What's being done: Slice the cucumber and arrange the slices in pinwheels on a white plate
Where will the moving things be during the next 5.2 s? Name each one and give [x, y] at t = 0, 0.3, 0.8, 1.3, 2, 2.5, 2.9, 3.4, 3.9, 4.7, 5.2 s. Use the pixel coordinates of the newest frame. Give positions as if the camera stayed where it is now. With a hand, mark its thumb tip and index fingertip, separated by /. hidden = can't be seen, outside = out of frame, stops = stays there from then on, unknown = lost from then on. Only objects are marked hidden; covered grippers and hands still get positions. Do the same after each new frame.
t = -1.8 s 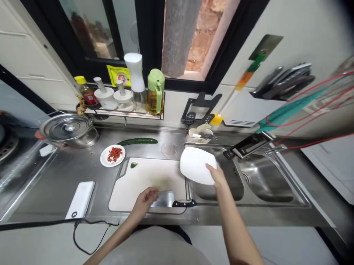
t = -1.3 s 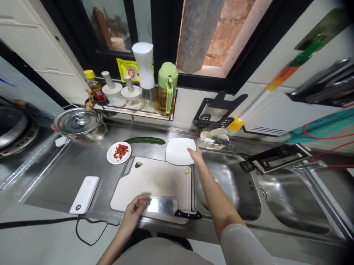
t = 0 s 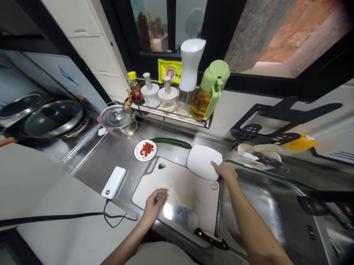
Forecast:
black-handled cleaver: [190, 222] [190, 222] [187, 220] [185, 217] [195, 199] [192, 198] [189, 197] [187, 197] stops
short cucumber end piece: [161, 166] [161, 166] [161, 164] [161, 194] [181, 198] stops
left hand: [165, 193]/[166, 192] [159, 176]/[160, 173] [162, 167]/[162, 163] [161, 200]/[159, 192] [180, 201]/[182, 199] stops
right hand: [211, 161]/[221, 166] [211, 161]/[222, 166] [195, 220]/[196, 213] [197, 238]/[193, 229] [200, 219]/[201, 217] [196, 217]/[198, 214] [193, 217]/[194, 214] [193, 219]/[193, 215] [191, 217]/[192, 213] [193, 221]/[191, 216] [190, 217]/[190, 213]

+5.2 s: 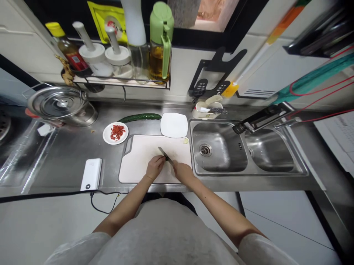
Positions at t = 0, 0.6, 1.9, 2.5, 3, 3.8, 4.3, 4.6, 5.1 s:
black-handled cleaver: [168, 158] [166, 157] [183, 160] [189, 165] [179, 163] [169, 159] [167, 158] [165, 158] [163, 158]
short cucumber end piece: [166, 158] [166, 159] [164, 165] [164, 165] [165, 165] [160, 159] stops
left hand: [164, 161]/[166, 159] [164, 161]/[166, 159] [171, 153]/[171, 150] [166, 149]/[167, 146] [164, 168]/[166, 164] [159, 160]/[160, 159] stops
right hand: [175, 167]/[174, 165] [174, 167]/[173, 166] [186, 162]/[181, 155] [198, 175]/[197, 166] [184, 171]/[185, 171] [175, 167]/[175, 165] [175, 165]/[175, 164] [173, 165]/[172, 164] [173, 167]/[172, 166]

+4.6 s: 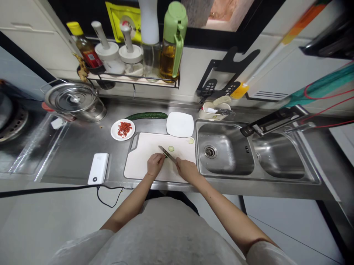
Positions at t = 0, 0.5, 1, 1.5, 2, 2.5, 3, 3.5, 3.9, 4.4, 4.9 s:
black-handled cleaver: [170, 156] [168, 157] [168, 157] [168, 157] [168, 157] [167, 157] [167, 156] [169, 157] [185, 158] [187, 166] [191, 159]
thin cucumber slice: hidden hidden hidden hidden hidden hidden hidden hidden [173, 155] [167, 149] [166, 148]
left hand: [164, 156]/[165, 157] [164, 156]/[165, 157] [163, 156]/[165, 157] [163, 157]/[164, 158] [163, 157]/[164, 158] [163, 157]/[164, 159] [164, 157]/[165, 159] [164, 159]/[164, 156] [169, 153]/[169, 149] [165, 148]/[166, 148] [162, 152]/[163, 150]
right hand: [178, 164]/[177, 162] [178, 165]/[176, 164] [178, 166]/[176, 165] [178, 166]/[175, 166] [177, 166]/[175, 166] [176, 166]/[174, 165] [175, 165]/[173, 165] [178, 164]/[177, 163] [192, 162]/[185, 153] [198, 170]/[192, 162] [196, 168]/[195, 167]

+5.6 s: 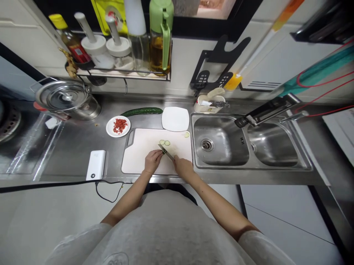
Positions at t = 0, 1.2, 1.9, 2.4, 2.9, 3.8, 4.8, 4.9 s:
black-handled cleaver: [169, 154] [165, 153] [165, 153] [165, 153] [165, 154] [180, 157] stops
thin cucumber slice: hidden hidden hidden hidden hidden [167, 152] [158, 141] [158, 141]
left hand: [162, 154]/[163, 152] [161, 155]/[163, 153] [160, 154]/[163, 153] [161, 154]/[163, 153] [161, 155]/[163, 153] [168, 154]/[168, 149] [156, 146]/[157, 144] [160, 154]/[159, 152]
right hand: [175, 161]/[176, 160] [172, 160]/[172, 159] [172, 160]/[172, 160] [173, 161]/[172, 161] [171, 161]/[171, 161] [184, 159]/[179, 151] [192, 165]/[191, 161] [188, 165]/[188, 163]

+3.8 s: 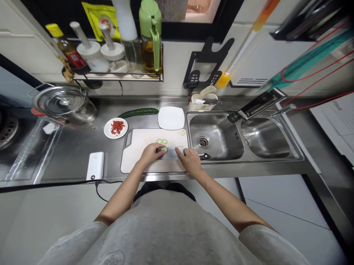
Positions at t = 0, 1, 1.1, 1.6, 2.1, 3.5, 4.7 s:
black-handled cleaver: [177, 153] [181, 154] [180, 153] [168, 154] [165, 153] stops
thin cucumber slice: [164, 149] [155, 140] stops
left hand: [165, 151]/[165, 147] [154, 144]/[154, 143] [157, 151]/[157, 150] stops
right hand: [181, 155]/[176, 148] [189, 160]/[188, 157] [185, 160]/[185, 159] [175, 160]/[175, 161] [172, 159]/[173, 159] stops

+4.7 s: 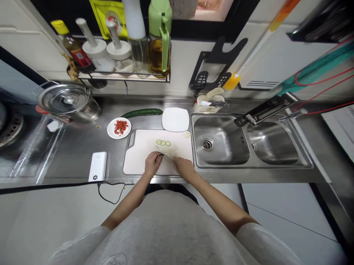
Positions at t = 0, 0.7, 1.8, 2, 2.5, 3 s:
black-handled cleaver: [168, 155] [181, 160] [183, 157] [183, 158] [179, 158] [175, 157]
thin cucumber slice: hidden [167, 151] [155, 141] stops
left hand: [161, 156]/[162, 154] [166, 150]/[166, 149] [163, 157]/[163, 153] stops
right hand: [176, 161]/[176, 161] [190, 162]/[185, 156] [191, 165]/[190, 162] [192, 166]/[190, 163] [186, 166]/[185, 167] [182, 166]/[182, 165]

